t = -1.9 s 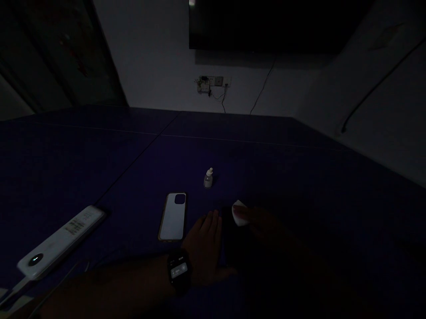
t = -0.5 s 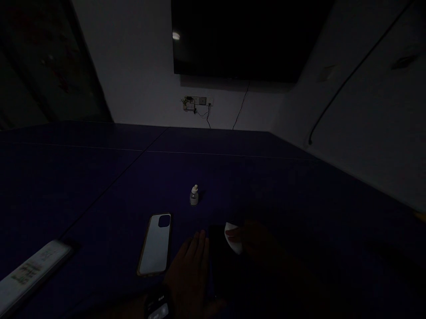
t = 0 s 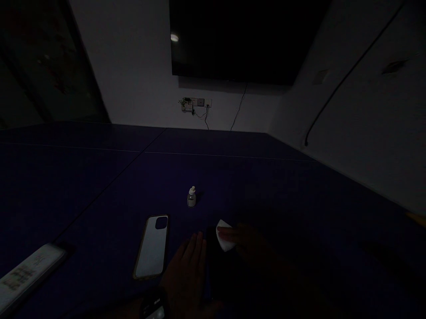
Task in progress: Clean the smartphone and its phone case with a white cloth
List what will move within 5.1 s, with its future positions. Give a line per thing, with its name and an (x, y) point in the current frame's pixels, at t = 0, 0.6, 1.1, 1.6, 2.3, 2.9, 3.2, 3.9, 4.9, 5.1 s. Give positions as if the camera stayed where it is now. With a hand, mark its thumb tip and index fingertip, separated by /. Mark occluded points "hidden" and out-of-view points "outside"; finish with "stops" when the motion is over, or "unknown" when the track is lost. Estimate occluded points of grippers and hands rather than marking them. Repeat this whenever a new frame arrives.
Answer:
white cloth: (225, 236) (227, 234) (227, 242) (225, 234) (219, 233) (221, 243) (227, 246) (232, 239) (233, 244) (226, 251)
right hand: (239, 247)/(220, 239) (238, 246)/(219, 238) (237, 245)/(219, 243) (239, 244)/(219, 238) (228, 247)/(210, 237) (237, 252)/(216, 245) (239, 251)/(220, 245) (239, 245)/(221, 242) (241, 253)/(223, 252) (242, 257)/(224, 256)

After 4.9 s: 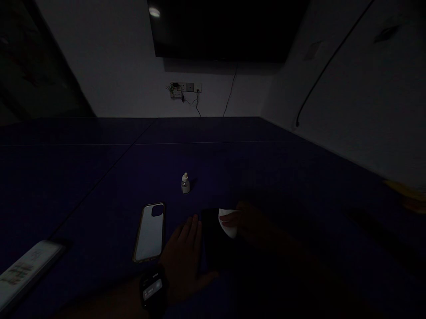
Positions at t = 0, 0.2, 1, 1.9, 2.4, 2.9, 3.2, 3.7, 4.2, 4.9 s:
white cloth: (228, 222) (221, 229) (226, 224) (220, 236) (214, 232) (220, 233) (225, 227) (224, 237) (218, 234) (211, 231)
right hand: (235, 229)/(218, 230) (236, 233)/(219, 233) (235, 232)/(219, 232) (231, 243)/(214, 243) (223, 239)/(210, 243) (226, 238)/(211, 241) (232, 233)/(218, 234) (237, 238)/(222, 238) unknown

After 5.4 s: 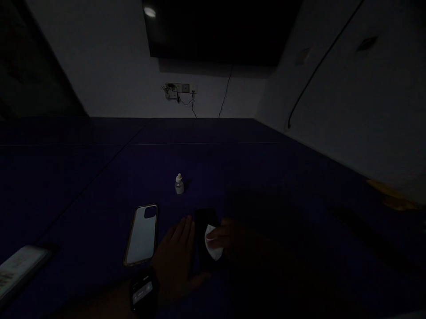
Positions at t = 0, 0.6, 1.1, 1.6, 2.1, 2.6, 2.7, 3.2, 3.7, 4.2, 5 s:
white cloth: (214, 242) (206, 245) (223, 236) (220, 247) (215, 238) (226, 251) (221, 259) (219, 249) (227, 254) (216, 257) (209, 261)
right hand: (220, 252)/(206, 251) (214, 256)/(204, 256) (225, 246)/(216, 249) (225, 252)/(217, 259) (224, 248)/(215, 252) (228, 256)/(222, 264) (227, 265)/(219, 270) (225, 256)/(218, 261) (228, 260)/(225, 266) (222, 262)/(218, 268) (218, 271)/(209, 269)

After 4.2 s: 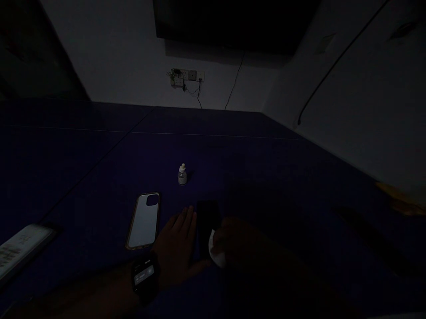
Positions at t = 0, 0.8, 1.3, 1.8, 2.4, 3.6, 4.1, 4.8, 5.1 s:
white cloth: (216, 248) (209, 251) (220, 244) (212, 253) (225, 241) (217, 210) (210, 204) (214, 212) (212, 216)
right hand: (222, 253)/(218, 258) (218, 261)/(208, 258) (222, 255)/(210, 252) (218, 258)/(211, 261) (225, 252)/(220, 258) (224, 216)/(210, 214) (220, 216)/(204, 206) (223, 216)/(208, 213) (224, 222)/(207, 216)

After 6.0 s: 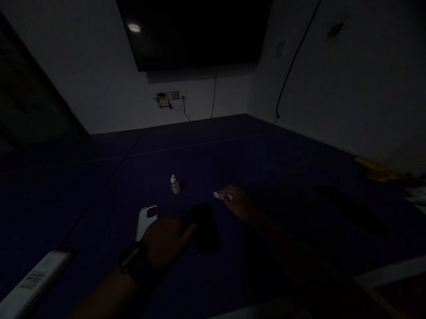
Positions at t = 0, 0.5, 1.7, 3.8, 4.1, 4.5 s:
white cloth: (221, 195) (209, 203) (208, 205) (208, 234) (218, 229) (233, 222)
left hand: (195, 223)/(187, 225) (226, 246)/(196, 224) (215, 248)/(193, 224) (208, 255)/(196, 230) (208, 256)/(196, 229) (188, 240)/(201, 212)
right hand: (224, 196)/(215, 196) (215, 203)/(204, 200) (218, 211)/(198, 207) (212, 241)/(200, 245) unknown

